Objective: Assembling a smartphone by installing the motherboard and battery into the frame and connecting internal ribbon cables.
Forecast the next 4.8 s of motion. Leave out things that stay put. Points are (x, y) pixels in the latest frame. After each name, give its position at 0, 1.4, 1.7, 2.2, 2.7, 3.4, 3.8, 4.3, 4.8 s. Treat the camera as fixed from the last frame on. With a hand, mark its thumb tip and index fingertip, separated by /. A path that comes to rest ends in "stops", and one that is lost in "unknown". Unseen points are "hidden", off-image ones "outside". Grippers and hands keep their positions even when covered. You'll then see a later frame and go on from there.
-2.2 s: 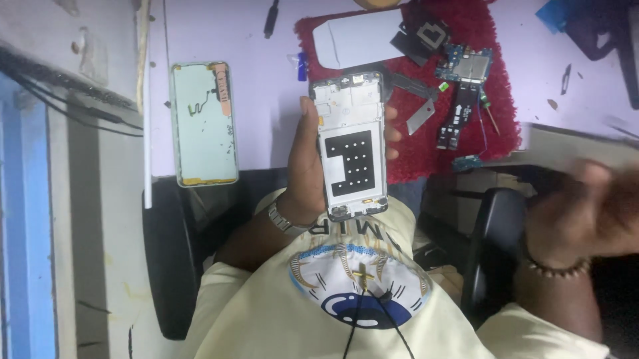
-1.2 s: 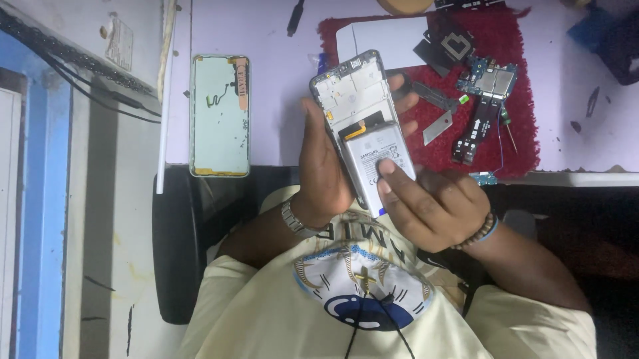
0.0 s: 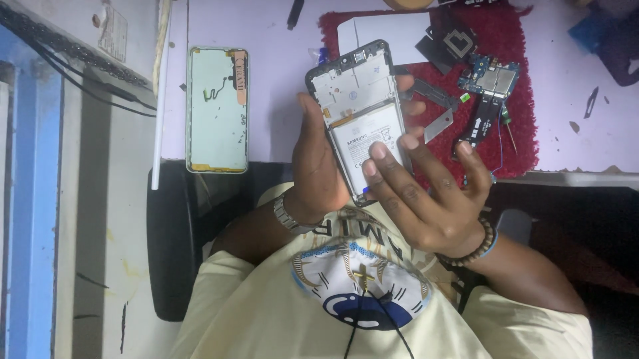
smartphone frame: (361, 122) (424, 104) (418, 101) (429, 101) (424, 96) (426, 97) (403, 106) (394, 108) (406, 113)
silver Samsung battery: (371, 150) (417, 132) (411, 127) (420, 128) (415, 122) (419, 121) (399, 132) (394, 130) (405, 136)
left hand: (300, 99)/(400, 81) (408, 120)/(411, 99) (409, 115)/(408, 86) (416, 132)/(412, 89) (401, 153)/(389, 85) (401, 153)/(396, 87) (397, 126)/(397, 78) (346, 88)/(434, 102) (360, 98)/(449, 116)
right hand: (372, 163)/(368, 163) (407, 148)/(409, 115) (405, 145)/(403, 108) (411, 141)/(409, 118) (407, 150)/(409, 113) (428, 146)/(412, 105) (410, 160)/(394, 117) (405, 162)/(428, 160) (403, 175)/(419, 189)

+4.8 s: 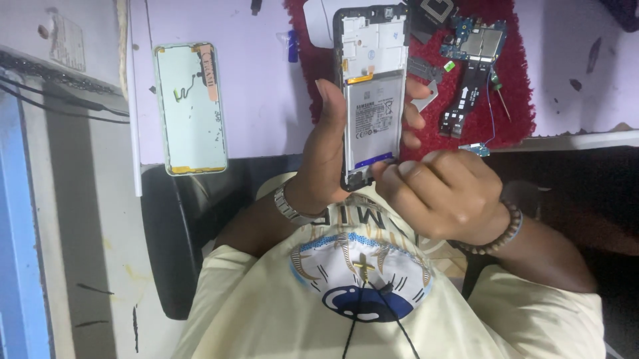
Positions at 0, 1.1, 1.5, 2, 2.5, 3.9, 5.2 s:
smartphone frame: (371, 97) (386, 96) (378, 98) (372, 117) (369, 117) (389, 125) (361, 89)
silver Samsung battery: (373, 122) (382, 124) (379, 125) (368, 141) (364, 144) (381, 149) (371, 118)
blue motherboard with ribbon cable: (476, 41) (476, 41) (476, 41) (478, 40) (541, 77) (400, 82) (351, 58)
left hand: (318, 87)/(421, 95) (370, 112)/(376, 77) (371, 122)/(366, 88) (366, 132)/(363, 92) (365, 135)/(364, 93) (372, 131)/(379, 87) (337, 70)/(326, 69)
right hand: (378, 163)/(398, 176) (373, 139)/(371, 106) (380, 140)/(374, 106) (501, 23)/(516, 9) (585, 73)/(604, 51) (396, 94)/(424, 34) (371, 80)/(384, 61)

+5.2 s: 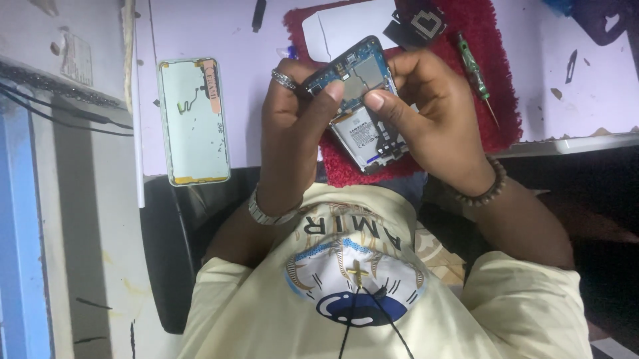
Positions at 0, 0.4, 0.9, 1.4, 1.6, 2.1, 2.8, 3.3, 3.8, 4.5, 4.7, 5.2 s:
smartphone frame: (359, 106) (369, 110) (357, 107) (355, 106) (357, 109) (362, 108) (351, 98) (340, 96) (357, 113) (364, 115) stops
silver Samsung battery: (369, 132) (378, 136) (368, 131) (366, 132) (368, 135) (373, 133) (366, 123) (356, 121) (370, 137) (377, 139) stops
blue motherboard with ribbon cable: (351, 78) (359, 80) (343, 70) (345, 75) (349, 79) (348, 78) (325, 68) (313, 69) (334, 85) (346, 89) stops
left hand: (338, 89)/(327, 87) (369, 88)/(358, 73) (355, 69)/(342, 60) (357, 77)/(339, 74) (362, 80)/(347, 79) (363, 82)/(345, 80) (338, 69)/(319, 64) (332, 71)/(315, 65) (352, 85)/(334, 82) (364, 91)/(347, 86) stops
right hand: (369, 97)/(380, 80) (379, 104)/(390, 84) (384, 104)/(393, 73) (392, 88)/(399, 94) (398, 82)/(406, 98) (388, 92)/(407, 94) (394, 100)/(407, 90) (393, 97)/(401, 107) (401, 100)/(405, 100) stops

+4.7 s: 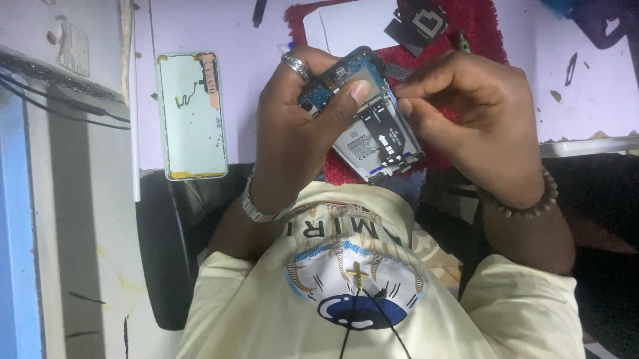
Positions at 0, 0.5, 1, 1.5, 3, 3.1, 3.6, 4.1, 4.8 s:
smartphone frame: (361, 114) (364, 114) (360, 115) (338, 105) (336, 99) (339, 99) (332, 96) (337, 93) (343, 92)
silver Samsung battery: (373, 138) (375, 138) (370, 137) (356, 127) (354, 104) (357, 104) (354, 97) (357, 96) (361, 95)
blue motherboard with ribbon cable: (342, 86) (345, 86) (341, 89) (311, 82) (270, 95) (274, 95) (266, 100) (265, 96) (274, 99)
small blue charging board: hidden hidden hidden hidden hidden hidden (452, 71) (438, 77) (434, 85)
left hand: (360, 88)/(342, 85) (363, 89)/(345, 86) (360, 94)/(343, 83) (327, 82)/(311, 74) (270, 90)/(259, 78) (273, 92)/(261, 82) (271, 101)/(249, 78) (266, 95)/(240, 59) (270, 96)/(255, 71)
right hand: (399, 104)/(405, 98) (400, 103)/(407, 98) (398, 105)/(404, 99) (398, 112)/(403, 94) (447, 68)/(426, 59) (443, 64)/(434, 57) (433, 74)/(473, 42) (432, 70)/(463, 54) (461, 76)/(458, 34)

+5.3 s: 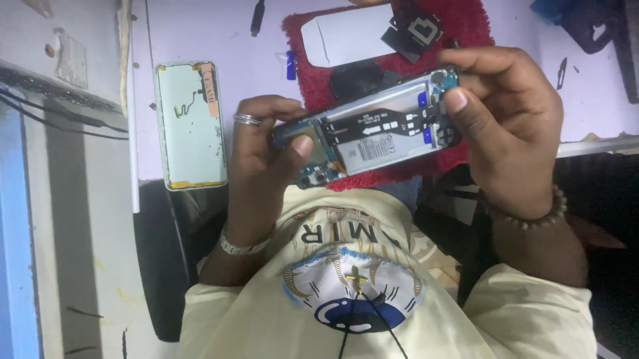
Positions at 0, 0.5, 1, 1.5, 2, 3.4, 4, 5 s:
smartphone frame: (367, 127) (350, 101) (311, 94) (325, 103) (320, 105) (324, 103) (325, 107) (325, 111)
silver Samsung battery: (379, 128) (367, 114) (323, 112) (337, 124) (333, 126) (332, 116) stops
blue motherboard with ribbon cable: (305, 152) (307, 73) (285, 55) (305, 62) (302, 64) (296, 63) (296, 68) (308, 81)
small blue charging board: (446, 95) (423, 141) (368, 156) (377, 167) (375, 169) (374, 162) (365, 163) (354, 160)
left hand: (304, 140)/(286, 105) (361, 177)/(339, 159) (359, 152)/(343, 95) (356, 168)/(318, 119) (355, 171)/(310, 117) (353, 164)/(343, 92) (338, 160)/(330, 99) (349, 171)/(347, 169)
right hand: (448, 91)/(453, 57) (435, 139)/(444, 110) (410, 151)/(410, 136) (377, 109)/(391, 111) (378, 128)/(382, 115) (404, 159)/(415, 144) (388, 160)/(378, 160) (362, 166)/(358, 164)

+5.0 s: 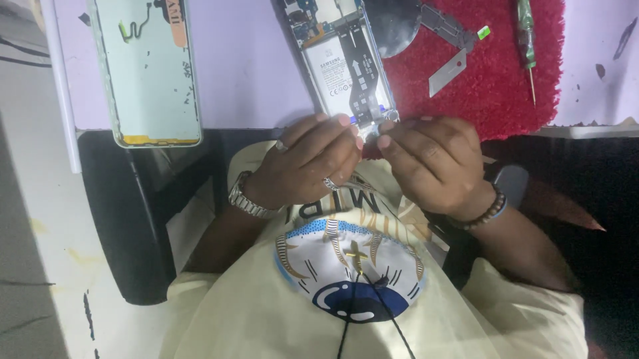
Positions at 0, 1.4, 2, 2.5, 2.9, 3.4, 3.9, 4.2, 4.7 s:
left hand: (361, 143)/(360, 142) (360, 138)/(366, 134) (371, 150)/(370, 132) (372, 154)/(370, 143) (378, 163)/(369, 136) (359, 147)/(361, 144) (370, 157)/(369, 136) (358, 148)/(360, 144) (362, 139)/(365, 138)
right hand: (383, 143)/(377, 140) (395, 136)/(382, 126) (397, 132)/(380, 123) (386, 136)/(381, 123) (392, 130)/(382, 121) (402, 130)/(386, 121) (385, 131)/(379, 123) (378, 134)/(377, 121) (401, 121)/(373, 118)

